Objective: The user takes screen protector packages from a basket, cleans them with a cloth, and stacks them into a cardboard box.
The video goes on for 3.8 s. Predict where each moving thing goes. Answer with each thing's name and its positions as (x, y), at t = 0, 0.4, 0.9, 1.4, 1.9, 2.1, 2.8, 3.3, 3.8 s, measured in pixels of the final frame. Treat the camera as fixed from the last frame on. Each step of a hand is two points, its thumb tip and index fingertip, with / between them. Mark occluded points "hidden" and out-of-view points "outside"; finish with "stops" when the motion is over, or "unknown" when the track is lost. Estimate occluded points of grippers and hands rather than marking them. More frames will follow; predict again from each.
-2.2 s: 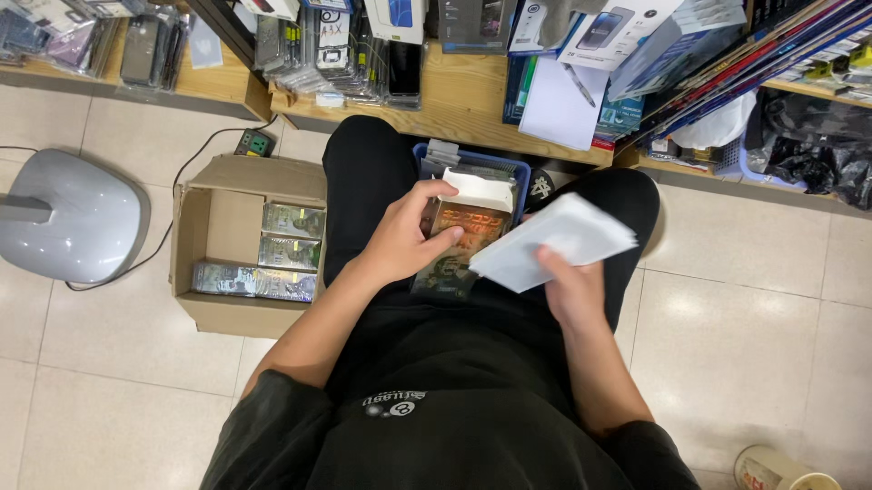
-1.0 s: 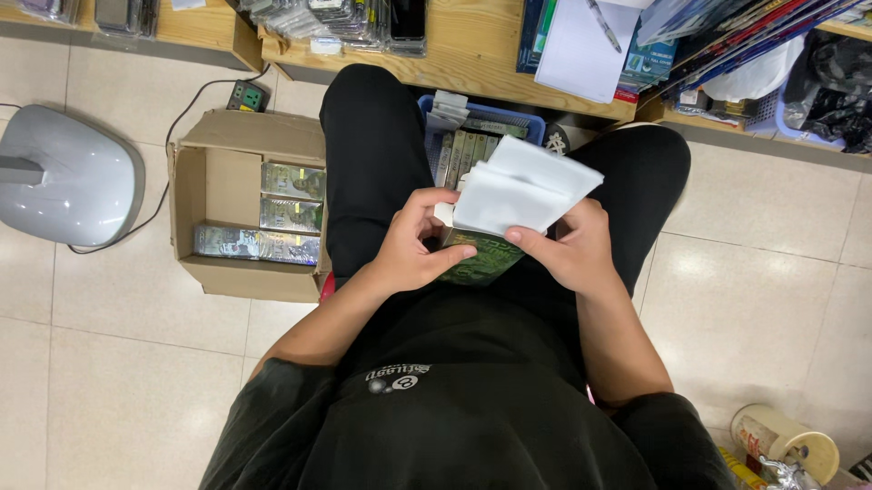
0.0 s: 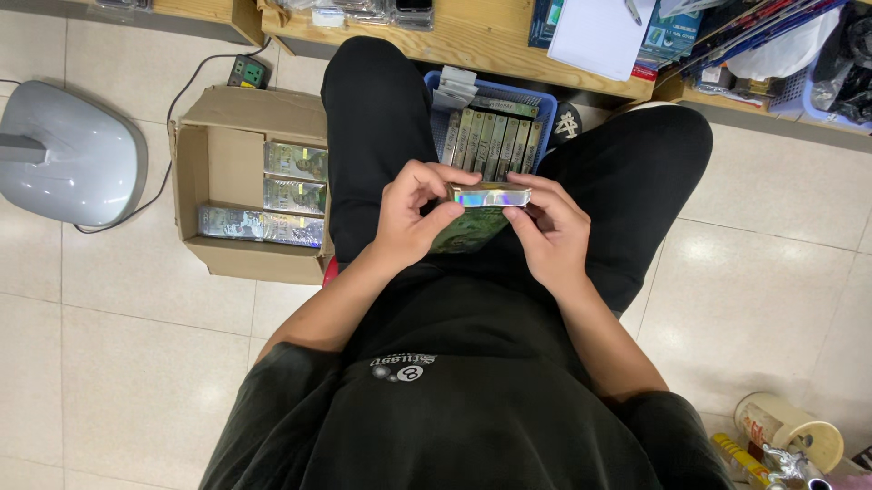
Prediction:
holographic green screen protector box: (480, 218) (480, 219) (479, 219) (483, 223) (477, 218) (421, 172) (365, 142) (366, 143) (357, 131)
white lined notebook: (599, 33) (599, 33) (599, 33) (599, 33) (599, 33) (599, 33) (599, 33) (599, 33) (575, 30)
clear ballpoint pen: (632, 10) (632, 10) (632, 10) (632, 10) (632, 10) (632, 10) outside (598, 27) (586, 74)
left hand: (465, 206)/(449, 203) (474, 187)/(487, 183) (474, 201)/(482, 197) (477, 207)/(490, 204) (478, 218)/(486, 206) (409, 130)/(409, 113) (340, 79)/(341, 67) (338, 88)/(321, 60) (319, 136)/(303, 118)
right hand: (506, 213)/(511, 199) (517, 204)/(518, 192) (514, 206)/(515, 200) (512, 210)/(514, 208) (502, 217)/(501, 199) (546, 155)/(548, 131) (619, 13)/outside (578, 43)/(581, 61) (557, 71)/(561, 80)

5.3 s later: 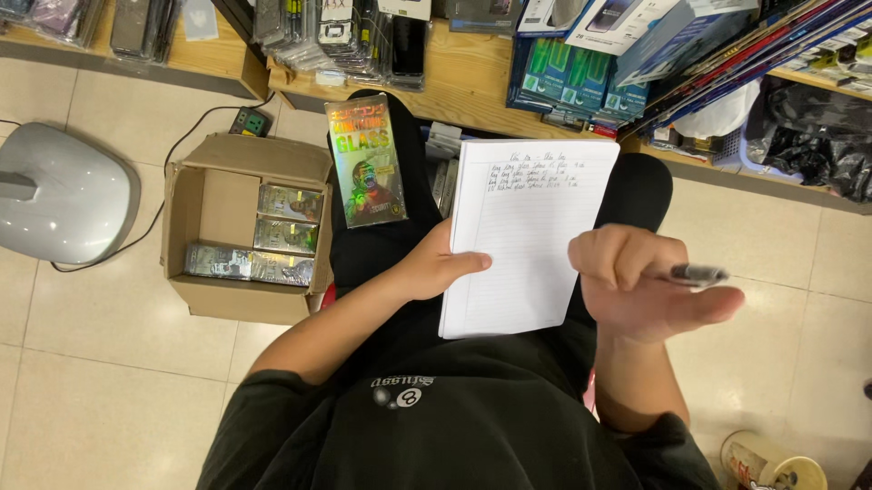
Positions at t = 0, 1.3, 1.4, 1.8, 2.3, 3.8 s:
white lined notebook: (525, 237) (528, 275) stops
clear ballpoint pen: (692, 275) (583, 279) (578, 278) (564, 277) (557, 279) (566, 280)
left hand: (491, 265)/(506, 228) (490, 299)/(511, 269) (489, 298)/(510, 268) (488, 300)/(509, 270) (488, 301)/(508, 274) (487, 303)/(507, 277)
right hand: (737, 310)/(633, 294) (524, 253)/(526, 259) (519, 258)/(528, 259) (518, 250)/(522, 262) (511, 249)/(516, 265) (519, 246)/(525, 273)

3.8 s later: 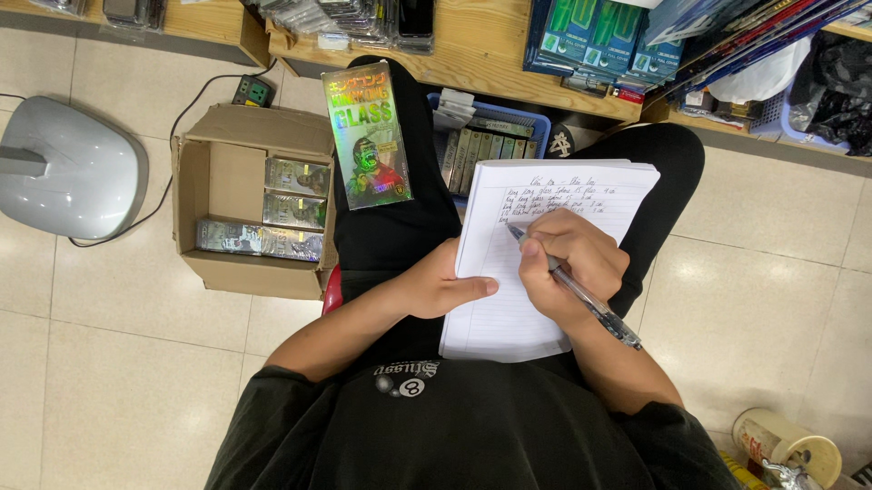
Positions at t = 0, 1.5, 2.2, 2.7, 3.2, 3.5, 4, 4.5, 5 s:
clear ballpoint pen: (576, 287) (586, 284) (588, 287) (597, 282) (597, 282) (598, 283) (597, 282) (599, 283) (612, 284)
right hand: (527, 234)/(533, 263) (542, 236)/(546, 260) (543, 235)/(549, 266) (550, 237)/(556, 263) (549, 237)/(555, 259) (553, 235)/(560, 264) (554, 233)/(561, 266) (558, 231)/(563, 265) (567, 235)/(572, 265)

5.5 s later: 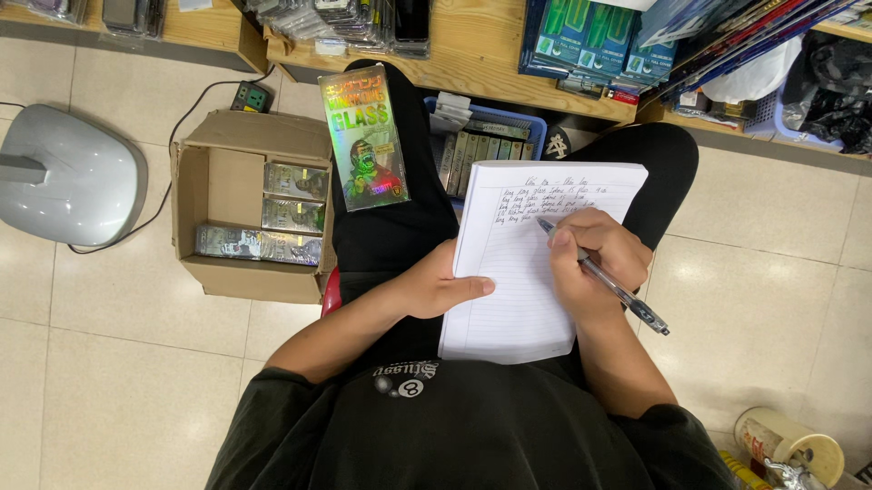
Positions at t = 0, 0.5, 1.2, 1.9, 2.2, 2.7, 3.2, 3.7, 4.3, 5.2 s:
clear ballpoint pen: (604, 276) (604, 276) (608, 277) (612, 277) (614, 275) (617, 273) (620, 277) (621, 277) (634, 279) (627, 278)
right hand: (558, 227)/(565, 255) (561, 225)/(567, 256) (567, 224)/(572, 259) (570, 225)/(577, 261) (572, 226)/(576, 260) (576, 222)/(580, 258) (581, 222)/(584, 259) (579, 222)/(585, 257) (594, 230)/(594, 263) (585, 229)/(590, 262)

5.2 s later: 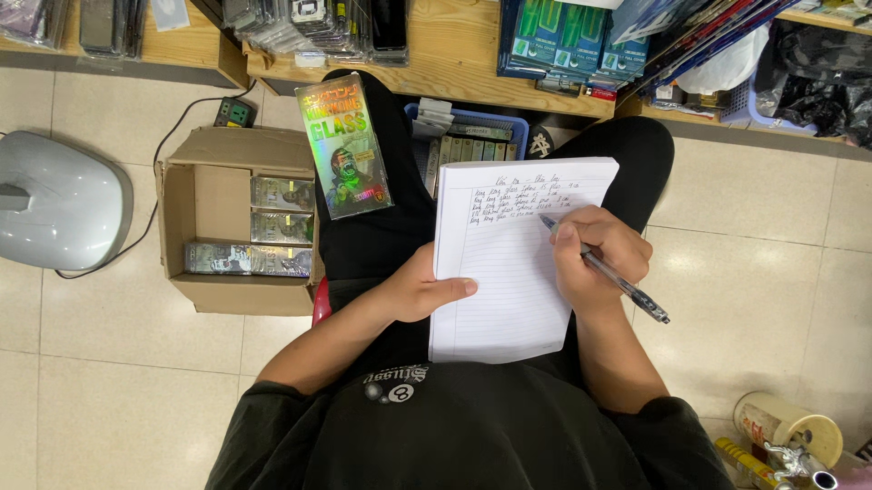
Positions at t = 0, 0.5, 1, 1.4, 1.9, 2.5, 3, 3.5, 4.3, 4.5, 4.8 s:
white lined notebook: (512, 260) (513, 258) (512, 259) (511, 259) (511, 259) (512, 259) (512, 259) (505, 245) (494, 112) (520, 84) (541, 56)
clear ballpoint pen: (605, 269) (609, 263) (610, 264) (613, 266) (613, 266) (617, 266) (621, 267) (631, 231) (582, 153) (577, 105) (586, 85)
left hand: (474, 287)/(496, 247) (475, 285)/(495, 245) (473, 286)/(495, 245) (473, 288)/(494, 246) (473, 287)/(494, 249) (473, 288)/(494, 248) (474, 287)/(495, 244) (475, 260)/(489, 220) (466, 156)/(418, 109) (496, 207)/(480, 160) (502, 253)/(508, 235)
right hand: (562, 224)/(569, 256) (570, 217)/(574, 248) (570, 217)/(572, 250) (573, 218)/(577, 252) (574, 217)/(578, 254) (581, 219)/(583, 253) (585, 222)/(588, 253) (594, 195)/(611, 190) (535, 152)/(538, 137) (548, 103)/(561, 106) (559, 74)/(570, 84)

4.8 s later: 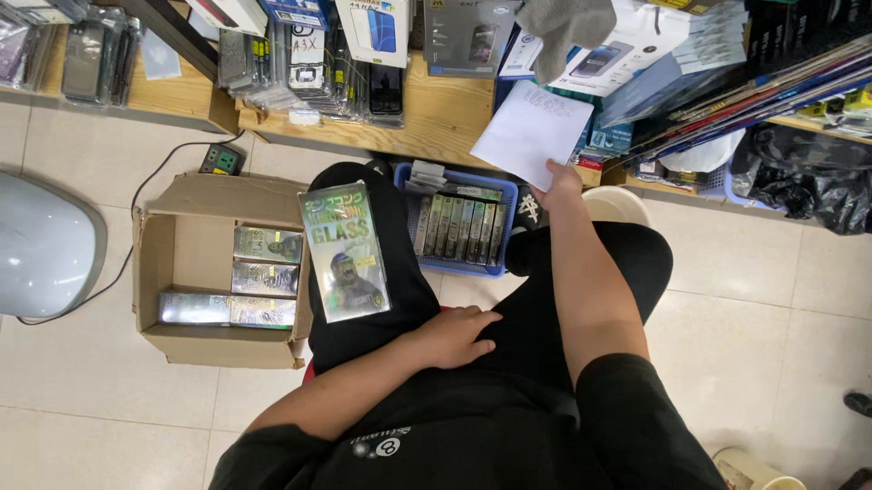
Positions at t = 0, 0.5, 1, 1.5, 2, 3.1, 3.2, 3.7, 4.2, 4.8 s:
holographic green screen protector box: (345, 252) (345, 252) (345, 252) (371, 247) (182, 253) (194, 277) stops
clear ballpoint pen: (576, 168) (588, 139) (551, 111) stops
left hand: (494, 349)/(499, 324) (498, 337)/(504, 311) (504, 333)/(517, 310) (350, 268)/(319, 235) (167, 267)/(149, 269) (237, 276)/(216, 246) (235, 273)/(215, 235) (259, 266)/(235, 241) (289, 222)/(285, 237) (535, 272)/(547, 260)
right hand: (551, 158)/(560, 165) (589, 140)/(599, 137) (561, 104)/(551, 115) (517, 140)/(516, 132) (563, 197)/(562, 192) (509, 230)/(510, 228) (509, 232)/(511, 228) (482, 229)/(484, 224) (491, 225)/(503, 247) (473, 215)/(473, 204)

